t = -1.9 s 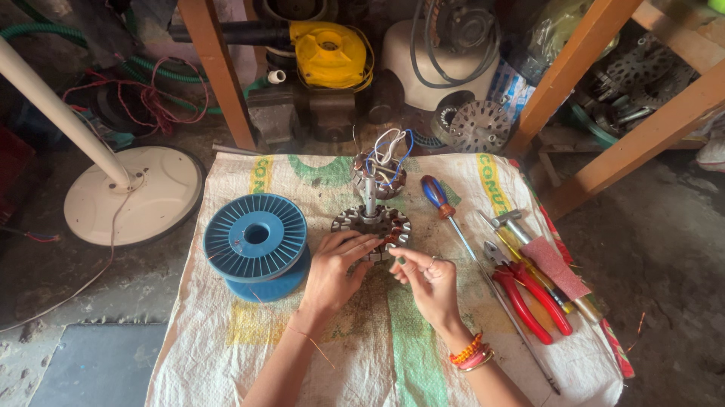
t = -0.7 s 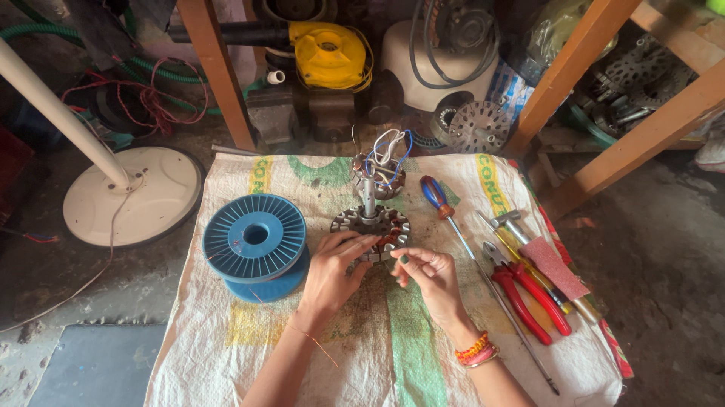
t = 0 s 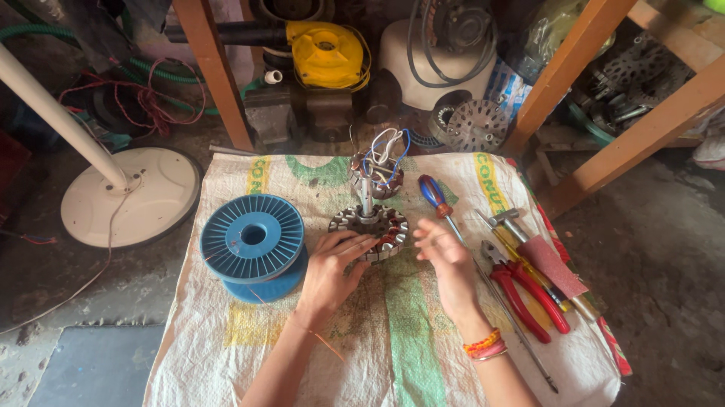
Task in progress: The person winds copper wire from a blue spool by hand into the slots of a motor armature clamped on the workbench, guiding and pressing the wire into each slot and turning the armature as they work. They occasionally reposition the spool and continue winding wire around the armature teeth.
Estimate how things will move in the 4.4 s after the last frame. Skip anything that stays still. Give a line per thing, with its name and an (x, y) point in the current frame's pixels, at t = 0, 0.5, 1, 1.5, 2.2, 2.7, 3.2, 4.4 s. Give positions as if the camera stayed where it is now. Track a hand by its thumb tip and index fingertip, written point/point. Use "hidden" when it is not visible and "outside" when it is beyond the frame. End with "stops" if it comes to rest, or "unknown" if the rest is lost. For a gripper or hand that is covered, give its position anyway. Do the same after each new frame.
thin copper wire strand: (419, 230) (399, 247) (487, 228) (404, 242) (383, 271) (441, 223) (407, 244) (398, 249)
right hand: (425, 243)/(421, 229) (407, 256)/(399, 248) (484, 231)/(481, 221) (410, 249)/(406, 238) (394, 274)/(387, 274) (444, 235)/(441, 225) (415, 250)/(408, 245) (409, 255)/(404, 249)

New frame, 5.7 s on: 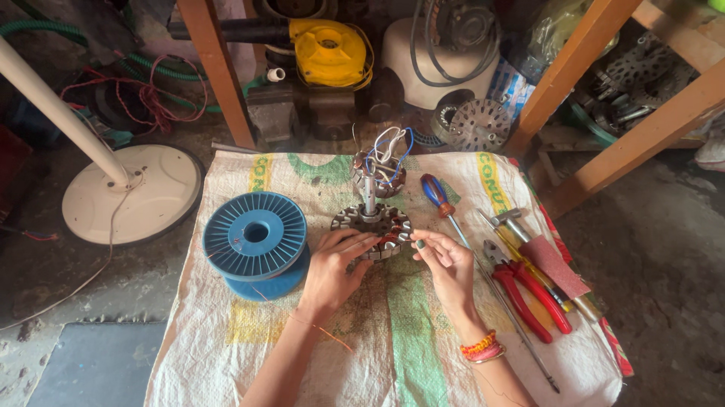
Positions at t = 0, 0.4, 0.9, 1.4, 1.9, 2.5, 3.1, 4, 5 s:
thin copper wire strand: (413, 237) (405, 254) (407, 257) (388, 281) (478, 229) (408, 248) (466, 230) (410, 261) (441, 237)
right hand: (420, 244)/(417, 232) (410, 259)/(404, 259) (415, 260)/(409, 261) (396, 284)/(390, 284) (478, 229)/(475, 224) (414, 255)/(408, 250) (467, 233)/(462, 231) (409, 266)/(401, 276) (507, 208)/(502, 184)

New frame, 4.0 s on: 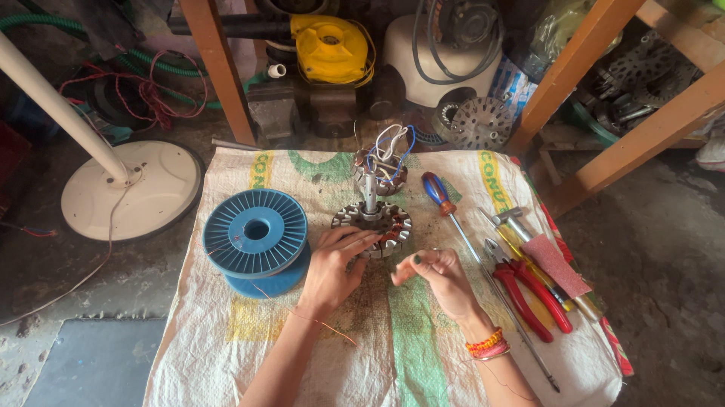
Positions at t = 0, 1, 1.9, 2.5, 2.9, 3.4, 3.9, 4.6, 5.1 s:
blue spool of copper wire: (257, 241) (257, 241) (257, 241) (269, 241) (295, 302) (263, 236) (318, 274) (320, 276) (325, 290)
thin copper wire strand: (410, 259) (442, 235) hidden hidden (361, 272) (338, 309) (385, 240) (420, 269) (581, 252)
left hand: (363, 256)/(376, 232) (361, 260)/(374, 234) (259, 332)/(227, 287) (301, 256)/(279, 223) (304, 305)/(297, 261) (265, 218)/(266, 202) (280, 253)/(323, 239) (347, 284)/(308, 250) (348, 305)/(308, 279)
right hand: (409, 264)/(402, 275) (509, 207)/(503, 182) (466, 402)/(423, 384) (438, 309)/(411, 362) (370, 280)/(360, 259) (343, 305)/(343, 279) (385, 245)/(391, 223) (423, 269)/(418, 236) (575, 242)/(576, 221)

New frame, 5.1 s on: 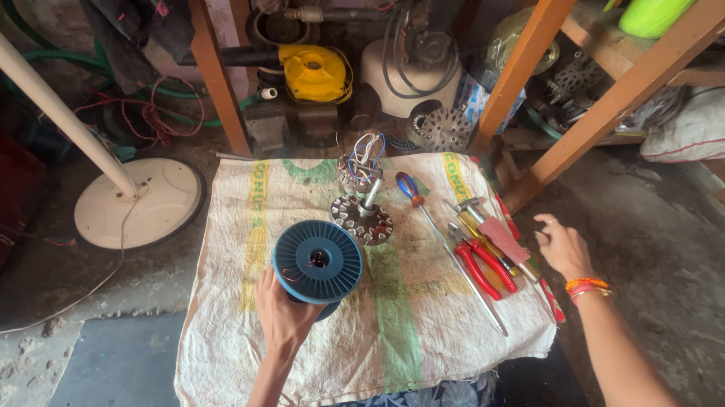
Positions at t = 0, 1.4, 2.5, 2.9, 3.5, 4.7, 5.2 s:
blue spool of copper wire: (317, 267) (333, 280) (332, 282) stops
thin copper wire strand: (537, 235) hidden hidden hidden hidden hidden (571, 264)
left hand: (338, 289)/(303, 269) (348, 305)/(324, 280) (346, 305)/(323, 282) (338, 306)/(316, 282) (345, 305)/(319, 282) stops
right hand: (532, 227)/(532, 209) (529, 239)/(521, 253) (635, 134)/(622, 127) (524, 220)/(565, 185) (536, 253)/(521, 243) (547, 251)/(525, 232) (567, 124)/(562, 114)

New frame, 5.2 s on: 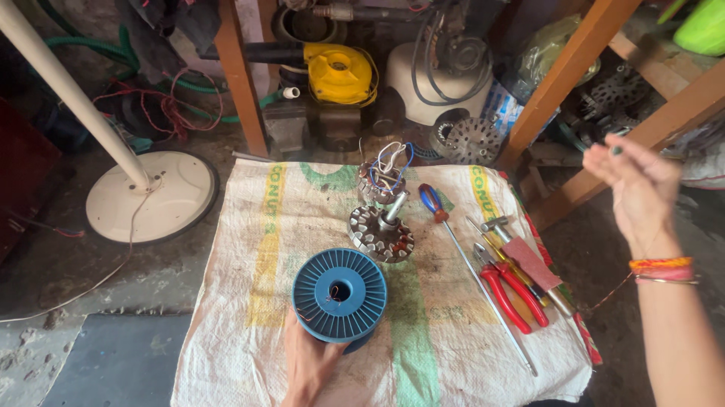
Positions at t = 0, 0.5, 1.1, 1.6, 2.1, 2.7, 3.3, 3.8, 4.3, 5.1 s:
blue spool of copper wire: (339, 297) (320, 271) (305, 231) (313, 241) (259, 237) (277, 248) (302, 253) (303, 258) (315, 244) (300, 259)
thin copper wire strand: (606, 296) (480, 288) (341, 279) (357, 214) (311, 296) (343, 263) (366, 256) (386, 242) (394, 259) hidden
left hand: (355, 323)/(333, 297) (336, 287)/(302, 265) (323, 246)/(292, 227) (286, 239)/(313, 231) (268, 243)/(257, 230) (251, 248)/(279, 231) (328, 280)/(303, 257) (273, 265)/(312, 249) (293, 251)/(321, 232) (274, 267)/(302, 245)
right hand: (611, 144)/(605, 132) (606, 269)/(561, 193) (349, 280)/(364, 215) (366, 216)/(366, 167) (314, 292)/(305, 265) (347, 268)/(355, 241) (366, 256)/(370, 257) (388, 245)/(396, 233) (401, 266)/(399, 251) (530, 176)/(543, 155)

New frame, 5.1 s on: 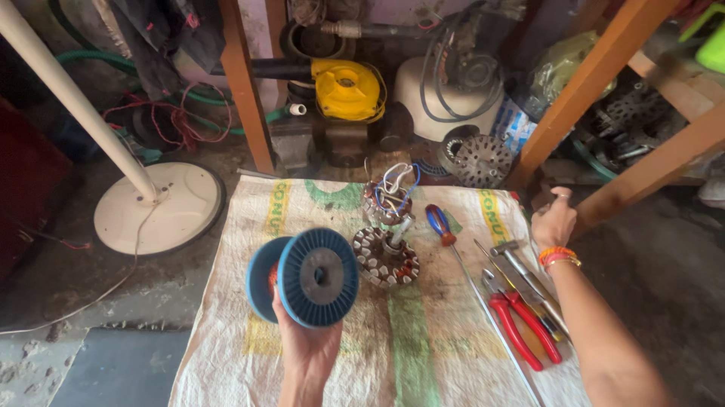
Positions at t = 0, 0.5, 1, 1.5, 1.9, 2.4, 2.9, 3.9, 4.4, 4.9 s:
blue spool of copper wire: (302, 278) (257, 284) (298, 297) (302, 301) (301, 299) (315, 279) (288, 266) (252, 242) (293, 275) (298, 259)
thin copper wire strand: hidden hidden hidden hidden hidden hidden hidden (307, 332) (366, 273) (350, 287)
left hand: (275, 286)/(305, 263) (233, 293)/(265, 269) (268, 302)/(306, 291) (276, 306)/(312, 297) (278, 307)/(303, 295) (303, 288)/(312, 278) (274, 271)/(280, 257) (257, 251)/(257, 229) (254, 282)/(292, 261) (308, 278)/(294, 255)
right hand: (542, 195)/(557, 174) (503, 178)/(516, 163) (522, 161)/(518, 163) (515, 160)/(514, 160) (532, 140)/(519, 140) (637, 312)/(623, 243) (552, 250)/(560, 200) (318, 333)/(334, 284) (353, 275)/(390, 223) (361, 289)/(382, 246)

